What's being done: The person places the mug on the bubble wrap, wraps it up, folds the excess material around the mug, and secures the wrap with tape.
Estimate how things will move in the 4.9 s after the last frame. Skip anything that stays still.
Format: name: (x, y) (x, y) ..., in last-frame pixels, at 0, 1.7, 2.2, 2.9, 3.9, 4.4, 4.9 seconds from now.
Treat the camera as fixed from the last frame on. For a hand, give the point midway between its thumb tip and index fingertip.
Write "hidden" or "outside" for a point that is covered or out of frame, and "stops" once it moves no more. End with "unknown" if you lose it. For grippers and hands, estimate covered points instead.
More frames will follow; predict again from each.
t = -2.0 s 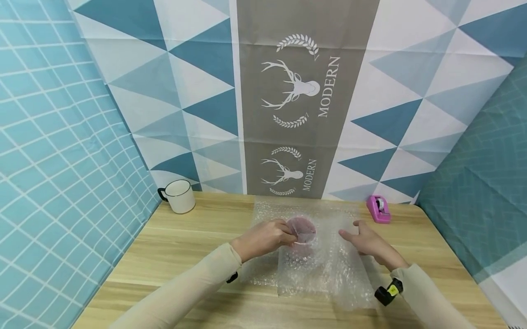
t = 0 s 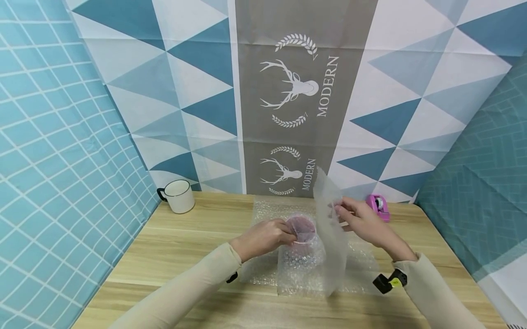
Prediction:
bubble wrap sheet: (315, 245) (297, 244) (297, 245) (294, 247) (295, 250) stops
left hand: (289, 248) (288, 238) (282, 240) (280, 241) (292, 242) (288, 244) (287, 245)
right hand: (330, 211) (300, 241) (301, 242) (299, 242) (304, 247) (295, 246) (293, 249)

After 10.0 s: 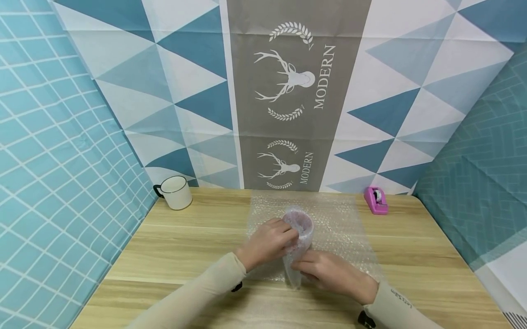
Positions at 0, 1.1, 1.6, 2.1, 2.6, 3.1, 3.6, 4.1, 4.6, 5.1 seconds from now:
bubble wrap sheet: (296, 245) (297, 242) (296, 245) (297, 245) (298, 244) (298, 244) (298, 244) (297, 239) (296, 234) (295, 234)
right hand: (293, 274) (293, 279) (303, 266) (301, 255) (300, 281) (298, 283) (297, 283) (300, 268) (297, 253) (297, 249)

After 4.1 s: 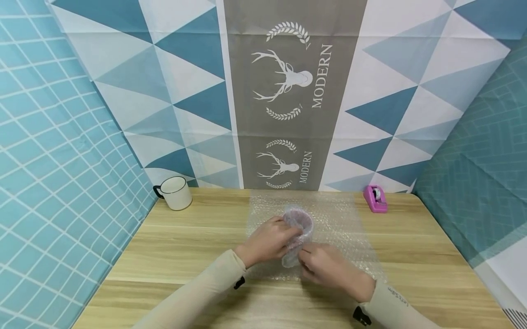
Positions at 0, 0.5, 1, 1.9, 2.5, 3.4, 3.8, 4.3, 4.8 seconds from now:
right hand: (300, 267) (296, 252) (296, 248) (292, 247) (294, 242) (330, 232) (364, 222) (382, 204) (381, 200)

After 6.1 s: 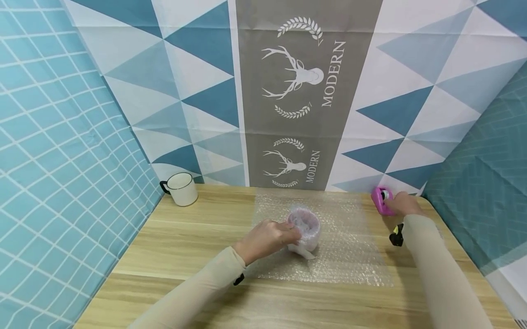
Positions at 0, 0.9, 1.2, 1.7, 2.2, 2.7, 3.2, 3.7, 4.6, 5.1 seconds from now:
piece of clear tape: hidden hidden hidden hidden hidden hidden hidden hidden (378, 209) (330, 225)
right hand: (390, 208) (391, 206) (391, 203) (388, 203) (389, 203) (390, 208) (393, 220) (389, 221) (377, 215) (332, 228)

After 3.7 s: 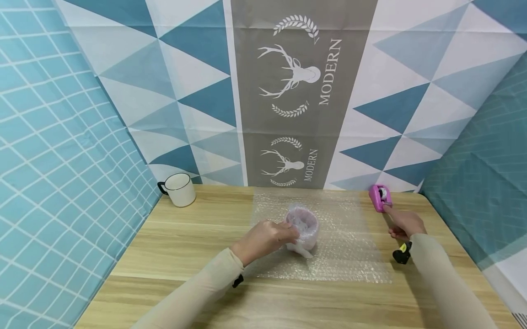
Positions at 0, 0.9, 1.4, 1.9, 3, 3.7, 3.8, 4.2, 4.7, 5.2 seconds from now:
piece of clear tape: hidden (376, 207) (328, 224) (309, 254) hidden hidden hidden hidden hidden hidden
right hand: (387, 218) (375, 213) (330, 227) (312, 257) (301, 250) (296, 242) (295, 241) (294, 244) (307, 236) (308, 235)

